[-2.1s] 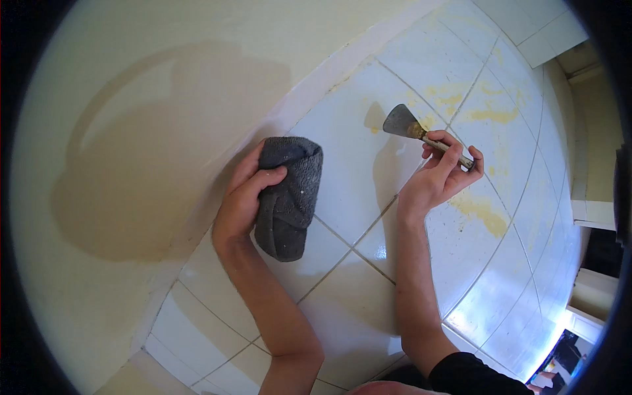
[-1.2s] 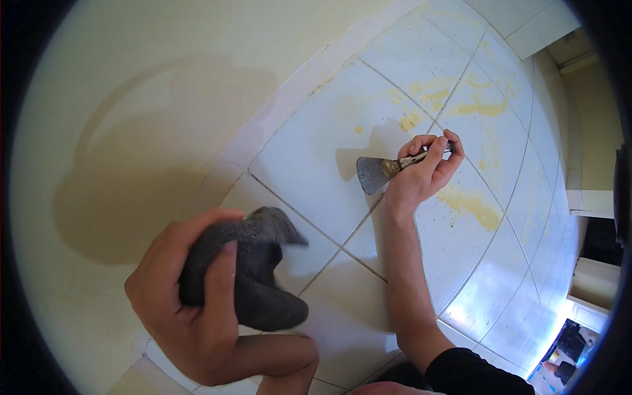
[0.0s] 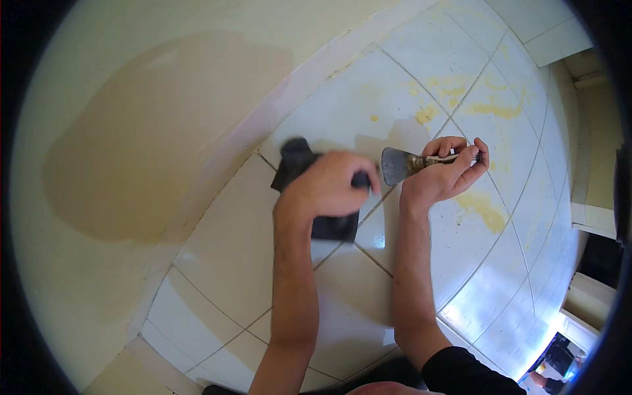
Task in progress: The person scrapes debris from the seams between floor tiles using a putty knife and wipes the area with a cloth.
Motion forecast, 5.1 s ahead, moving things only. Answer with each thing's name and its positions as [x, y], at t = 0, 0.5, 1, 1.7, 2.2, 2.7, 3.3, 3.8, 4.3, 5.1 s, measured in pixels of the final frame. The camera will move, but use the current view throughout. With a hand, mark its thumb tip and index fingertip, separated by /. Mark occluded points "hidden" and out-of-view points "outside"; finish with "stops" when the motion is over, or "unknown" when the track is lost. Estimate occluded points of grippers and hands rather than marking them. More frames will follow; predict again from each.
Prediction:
dark gray cloth: [301, 168] [281, 160] [316, 188] [282, 123] [327, 136] [309, 112] [341, 156] [245, 258] [289, 209] [293, 198]
metal putty knife: [425, 162] [421, 162] [423, 161] [417, 162] [425, 167] [439, 182] [438, 176] [431, 156] [413, 145] [400, 138]
left hand: [350, 191]/[362, 189] [337, 150]/[347, 136] [312, 184]/[297, 155] [335, 127]/[333, 95] [347, 185]/[375, 149] [368, 142]/[353, 94] [348, 213]/[368, 202] [229, 256]/[242, 219] [298, 159]/[309, 151] [301, 148]/[310, 145]
right hand: [470, 146]/[470, 139] [470, 145]/[469, 137] [469, 143]/[467, 135] [465, 140]/[464, 132] [464, 126]/[441, 114] [476, 136]/[463, 149] [471, 132]/[456, 151] [469, 134]/[454, 129] [447, 121]/[441, 124] [393, 132]/[393, 128]

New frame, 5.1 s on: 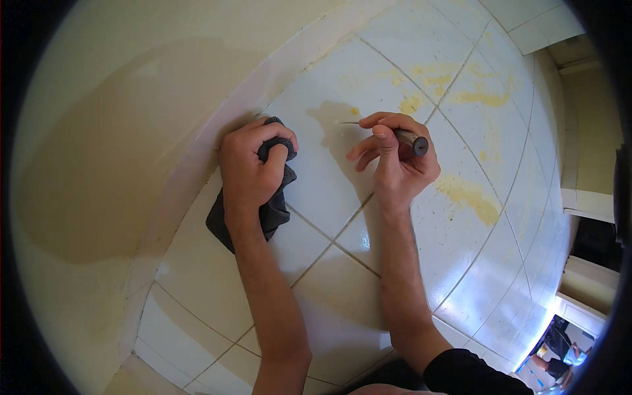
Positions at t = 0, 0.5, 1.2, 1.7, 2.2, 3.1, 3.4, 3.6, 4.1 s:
metal putty knife: [387, 130] [425, 141] [426, 142] [423, 140] [421, 144] [418, 144] [416, 141] [416, 140] [424, 142]
right hand: [379, 123]/[378, 119] [489, 148]/[458, 135] [497, 158]/[452, 142] [486, 146]/[444, 140] [481, 145]/[440, 144] [480, 142]/[443, 142] [477, 130]/[440, 137] [479, 129]/[448, 136] [481, 140]/[458, 148]

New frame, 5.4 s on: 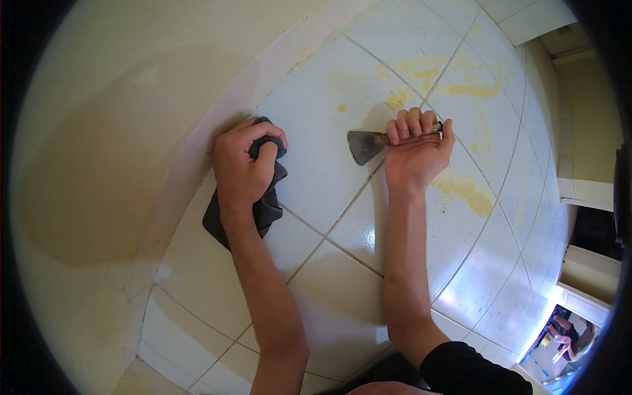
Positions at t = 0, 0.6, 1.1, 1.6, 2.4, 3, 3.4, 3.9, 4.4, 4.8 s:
metal putty knife: [392, 138] [390, 137] [392, 136] [385, 137] [386, 128] [392, 123] [410, 106] [406, 126] [429, 130] [411, 119]
right hand: [450, 120]/[427, 133] [449, 118]/[424, 132] [451, 118]/[424, 132] [445, 117]/[422, 130] [435, 107]/[414, 118] [437, 105]/[418, 110] [435, 106]/[442, 99] [432, 107]/[446, 101] [448, 116]/[479, 122] [429, 107]/[462, 107]

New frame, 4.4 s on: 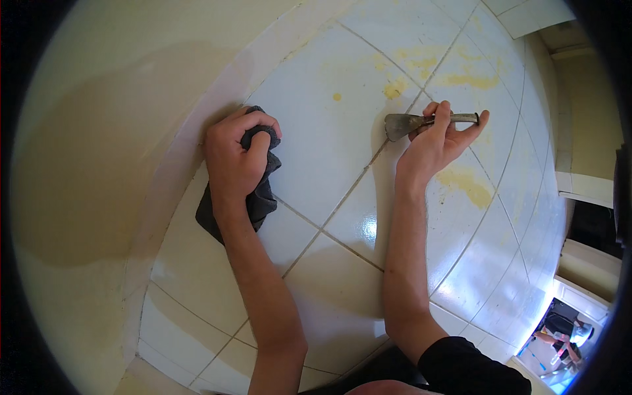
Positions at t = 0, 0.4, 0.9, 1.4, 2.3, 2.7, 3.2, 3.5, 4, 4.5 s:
metal putty knife: [428, 120] [408, 109] [420, 104] [418, 102] [418, 101] [415, 103] [417, 100] [414, 102] [416, 101] [407, 102]
right hand: [447, 106]/[479, 114] [428, 97]/[461, 98] [426, 97]/[464, 94] [423, 96]/[464, 92] [420, 96]/[463, 91] [421, 97]/[462, 95] [419, 95]/[461, 90] [421, 96]/[459, 90] [420, 94]/[457, 90] [412, 95]/[449, 88]

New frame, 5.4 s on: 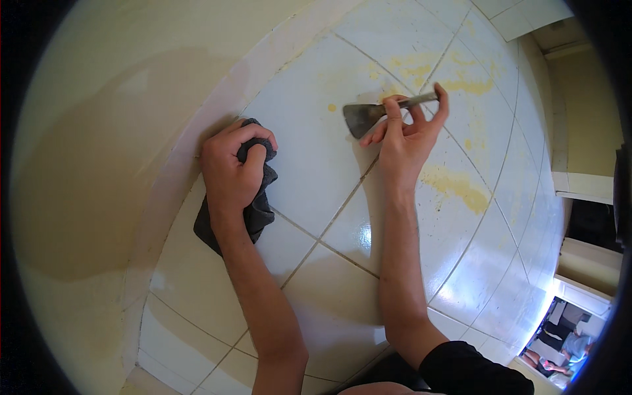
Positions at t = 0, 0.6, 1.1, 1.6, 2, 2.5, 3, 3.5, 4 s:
metal putty knife: [388, 108] [386, 108] [387, 109] [383, 110] [383, 109] [368, 111] [355, 122] [357, 118] [381, 113]
right hand: [398, 103]/[438, 92] [384, 102]/[425, 85] [389, 104]/[431, 91] [390, 105]/[430, 89] [387, 104]/[427, 86] [371, 107]/[407, 77] [355, 117]/[385, 76] [358, 113]/[390, 74] [386, 105]/[417, 81]

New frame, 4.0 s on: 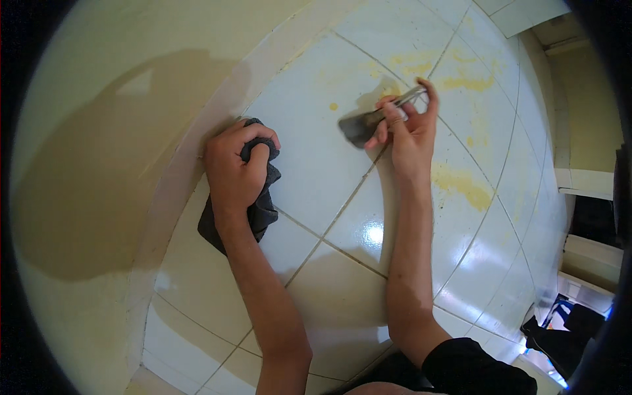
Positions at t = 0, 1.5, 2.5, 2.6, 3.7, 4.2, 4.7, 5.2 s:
metal putty knife: [383, 112] [392, 109] [390, 110] [392, 110] [383, 110] [385, 110] [367, 117] [387, 114]
right hand: [388, 103]/[418, 79] [402, 99]/[434, 79] [398, 99]/[431, 73] [396, 100]/[427, 72] [389, 101]/[422, 71] [388, 101]/[416, 71] [371, 107]/[393, 69] [400, 99]/[426, 76]

